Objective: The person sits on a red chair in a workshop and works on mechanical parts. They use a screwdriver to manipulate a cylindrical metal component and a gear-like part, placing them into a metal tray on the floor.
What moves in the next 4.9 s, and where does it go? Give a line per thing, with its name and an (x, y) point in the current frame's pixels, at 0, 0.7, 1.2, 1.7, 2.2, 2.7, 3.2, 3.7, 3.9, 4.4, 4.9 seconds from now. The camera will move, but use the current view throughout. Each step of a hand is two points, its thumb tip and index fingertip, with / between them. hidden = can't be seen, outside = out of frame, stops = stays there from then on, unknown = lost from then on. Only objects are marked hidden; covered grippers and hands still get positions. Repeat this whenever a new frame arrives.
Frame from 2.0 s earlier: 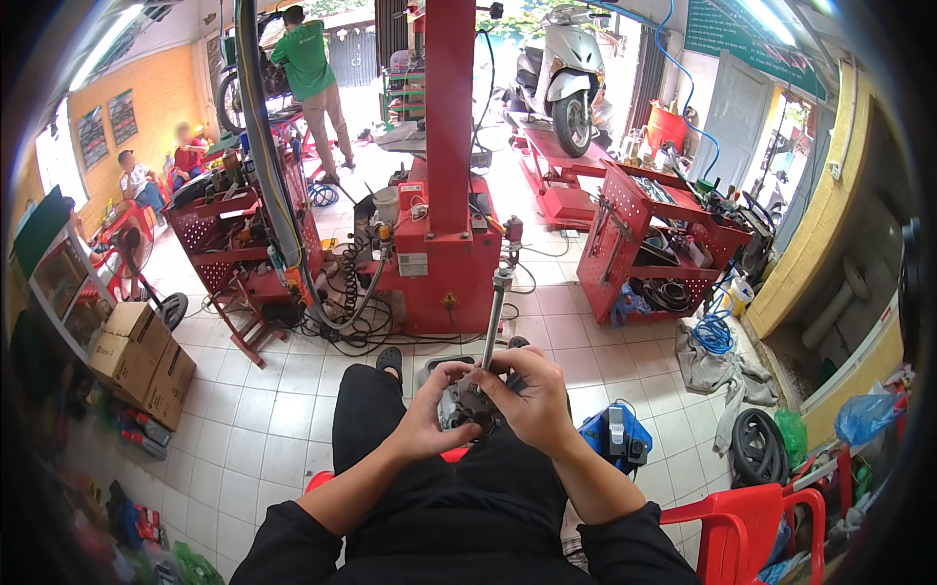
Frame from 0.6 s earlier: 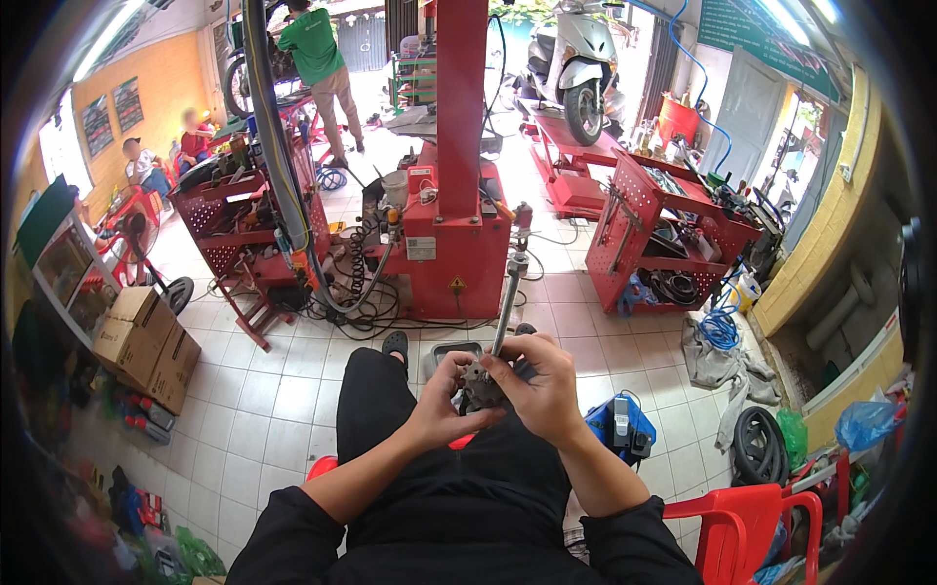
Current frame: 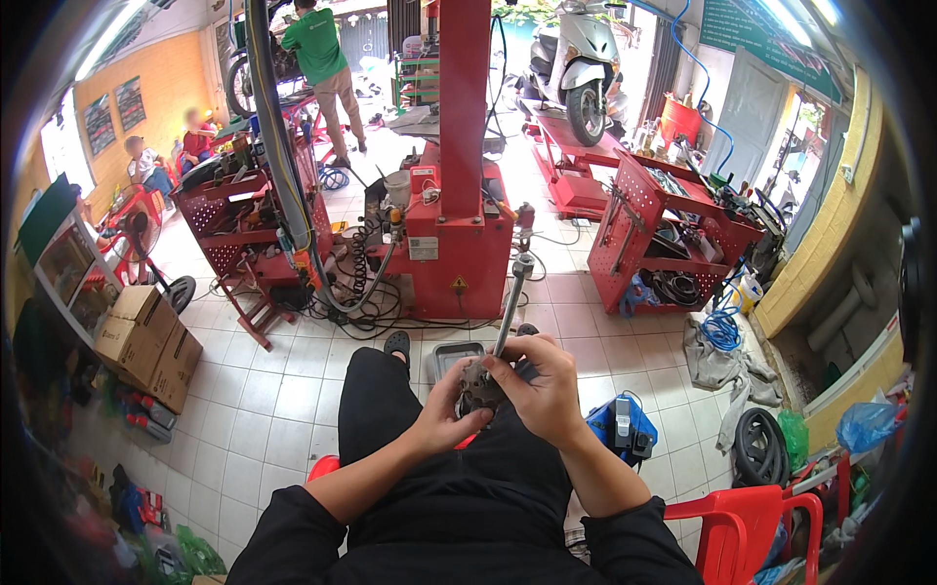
toothed metal gear assembly: (480, 386) (482, 388) (480, 393) (482, 395) (477, 394) (475, 390) (481, 392) (509, 428) (514, 425) stops
long silver socket wrench: (509, 310) (508, 311) (504, 314) (516, 312) (513, 317) (512, 304) (517, 318) (532, 380) (535, 382) (531, 387) (529, 389)
left hand: (496, 418)/(480, 360) (502, 414)/(488, 364) (507, 421)/(496, 378) (509, 422)/(491, 361) (496, 420)/(495, 392) (491, 415)/(492, 385) (500, 418)/(497, 390) (522, 456)/(524, 414) (519, 460)/(523, 402) (539, 463)/(532, 416) (536, 454)/(527, 410)
right hand: (488, 363)/(493, 352) (487, 364)/(491, 353) (486, 367)/(492, 358) (489, 364)/(497, 358) (486, 371)/(487, 358) (484, 368)/(488, 355) (492, 363)/(495, 331) (573, 328)/(553, 364) (574, 336)/(555, 373) (566, 336)/(551, 372) (564, 342)/(550, 375)

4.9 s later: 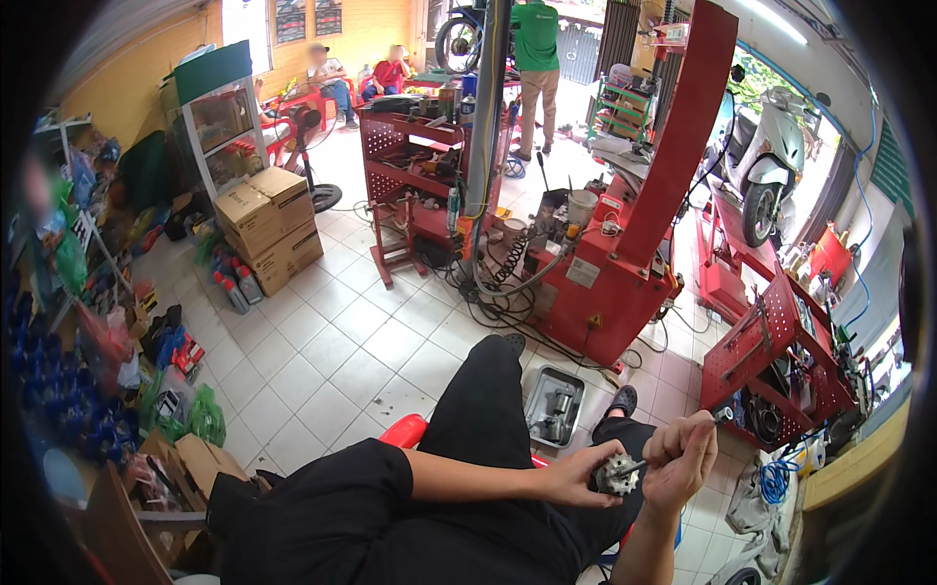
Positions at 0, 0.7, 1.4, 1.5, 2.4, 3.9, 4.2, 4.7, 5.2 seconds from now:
toothed metal gear assembly: (616, 475) (613, 478) (595, 464) (594, 463) (616, 420) (563, 423) stops
long silver socket wrench: (666, 448) (667, 447) (688, 412) (688, 409) (674, 368) (622, 410) stops
left hand: (615, 506)/(629, 464) (611, 508)/(628, 463) (611, 494)/(613, 446) (604, 493)/(609, 448) (629, 449)/(626, 418) (570, 441)/(567, 410) stops
right hand: (714, 421)/(686, 443) (709, 421)/(683, 444) (680, 415)/(661, 429) (678, 412)/(657, 428) (711, 329)/(715, 325) (647, 400)/(658, 382) (643, 406)/(649, 391) (643, 404)/(651, 382) (640, 410)/(644, 392)

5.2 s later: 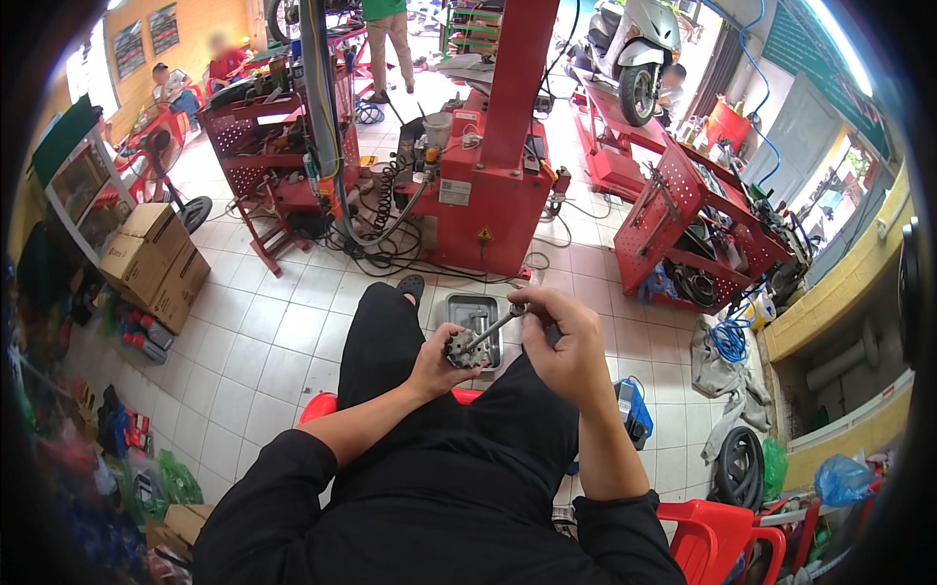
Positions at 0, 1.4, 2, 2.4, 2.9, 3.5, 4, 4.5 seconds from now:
right hand: (523, 318)/(519, 297) (516, 318)/(518, 303) (522, 314)/(529, 288) (521, 314)/(518, 292) (515, 315)/(520, 289) (488, 327)/(505, 301) (510, 318)/(507, 297) (512, 312)/(514, 293)

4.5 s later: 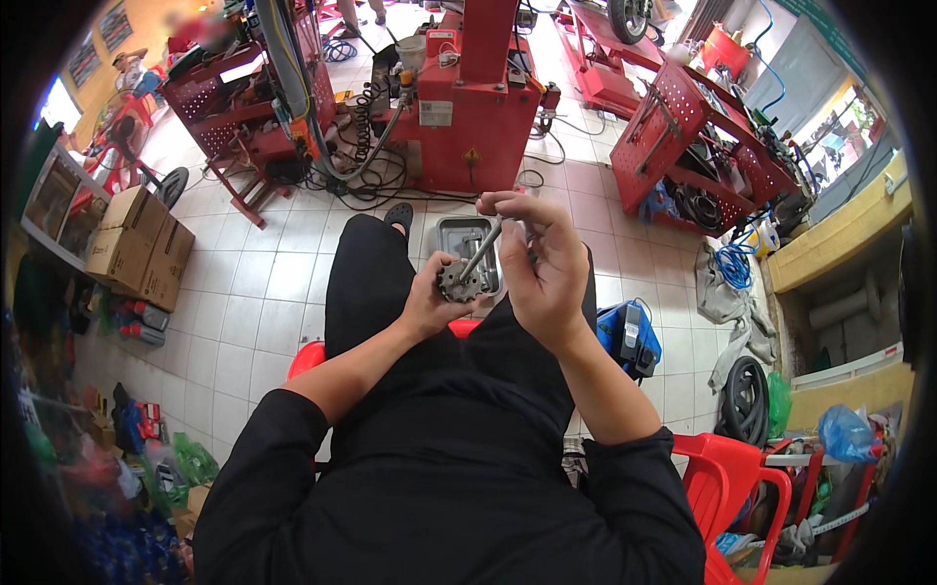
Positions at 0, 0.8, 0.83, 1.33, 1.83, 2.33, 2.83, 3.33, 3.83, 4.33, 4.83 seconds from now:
toothed metal gear assembly: (458, 282) (459, 284) (459, 284) (460, 283) (464, 285) (470, 286) (469, 291) (433, 201) (444, 207) (450, 262) (449, 274)
long silver socket wrench: (482, 250) (479, 250) (479, 251) (479, 251) (476, 262) (490, 257) (483, 261) (479, 172) (480, 218) (464, 295) (457, 296)
left hand: (481, 300)/(461, 268) (482, 302)/(462, 269) (482, 302)/(462, 269) (482, 302)/(464, 269) (484, 304)/(469, 269) (486, 309)/(478, 269) (486, 314)/(480, 272) (454, 199)/(449, 199) (459, 201)/(454, 213) (462, 257)/(450, 268) (461, 272)/(440, 280)
right hand: (501, 230)/(501, 206) (494, 228)/(495, 208) (493, 229)/(494, 209) (493, 222)/(502, 204) (494, 230)/(492, 214) (508, 229)/(506, 215) (496, 230)/(493, 217) (511, 160)/(526, 156) (493, 203)/(503, 203) (471, 300)/(467, 302) (463, 300)/(466, 296)

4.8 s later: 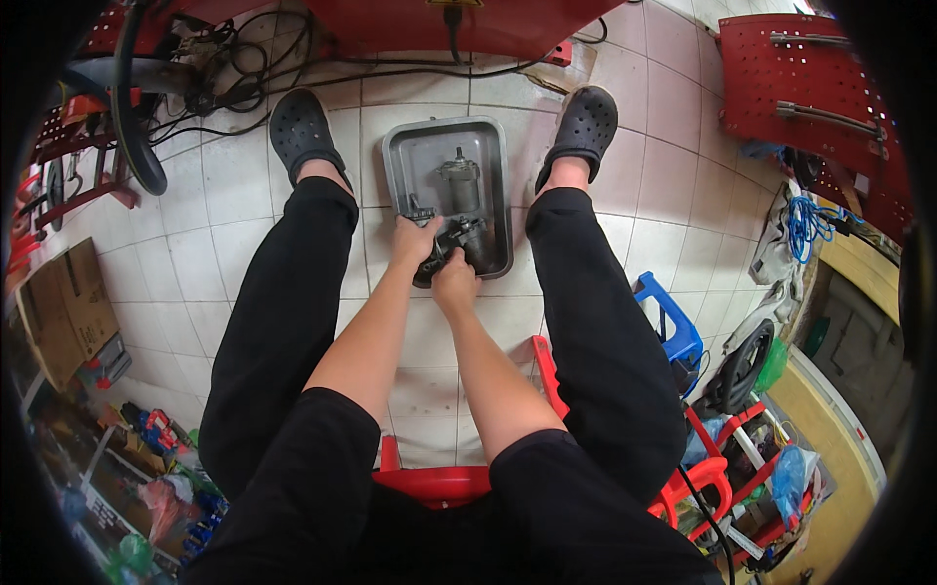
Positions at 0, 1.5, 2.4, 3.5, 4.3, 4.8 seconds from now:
cylindrical metal starter motor: (473, 244) (467, 239) (470, 223) (437, 399) (452, 363) (430, 358)
left hand: (440, 218)/(406, 221) (437, 234)/(425, 201) (430, 193)/(423, 189) (440, 405)/(455, 315) (410, 300)/(477, 296) (390, 307)/(455, 289)
right hand: (446, 269)/(451, 256) (462, 262)/(488, 240) (457, 249)/(488, 228) (420, 446)/(466, 339) unknown

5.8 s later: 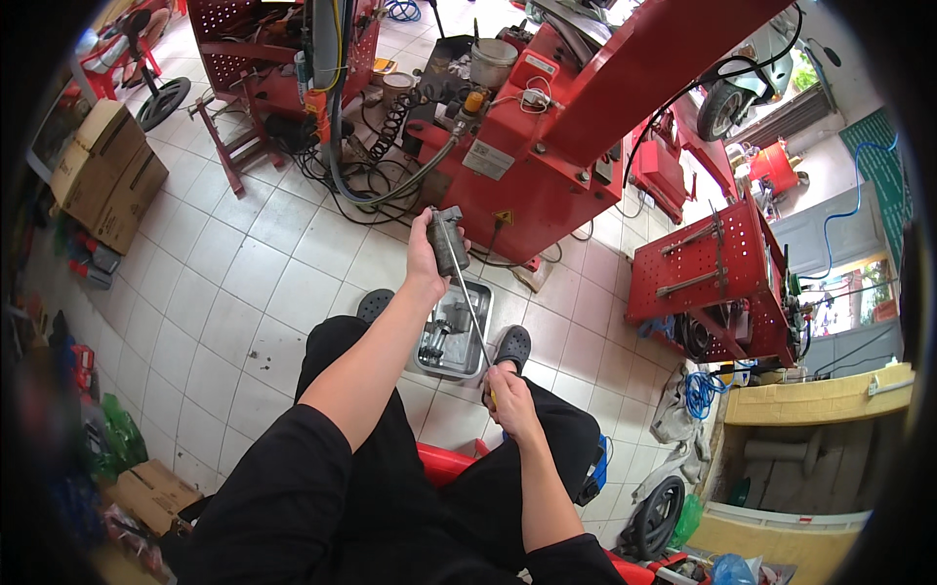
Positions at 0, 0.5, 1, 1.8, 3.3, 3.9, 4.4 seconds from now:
cylindrical metal starter motor: (447, 241) (459, 254) (456, 257) (454, 256) (466, 267) stops
long yellow-handled screwdriver: (474, 322) (484, 319) (485, 333) (488, 336) (502, 339) (489, 339) (488, 340)
left hand: (424, 209)/(451, 219) (444, 219)/(462, 231) (441, 223)/(460, 236) (444, 221)/(461, 235) (453, 235)/(466, 248) (444, 230)/(464, 245) (445, 230)/(463, 242)
right hand: (492, 366)/(486, 391) (487, 355)/(479, 366) (484, 340)/(478, 361) (490, 346)/(486, 369) (502, 345)/(499, 358) (494, 344)/(483, 356) (486, 343)/(487, 348)

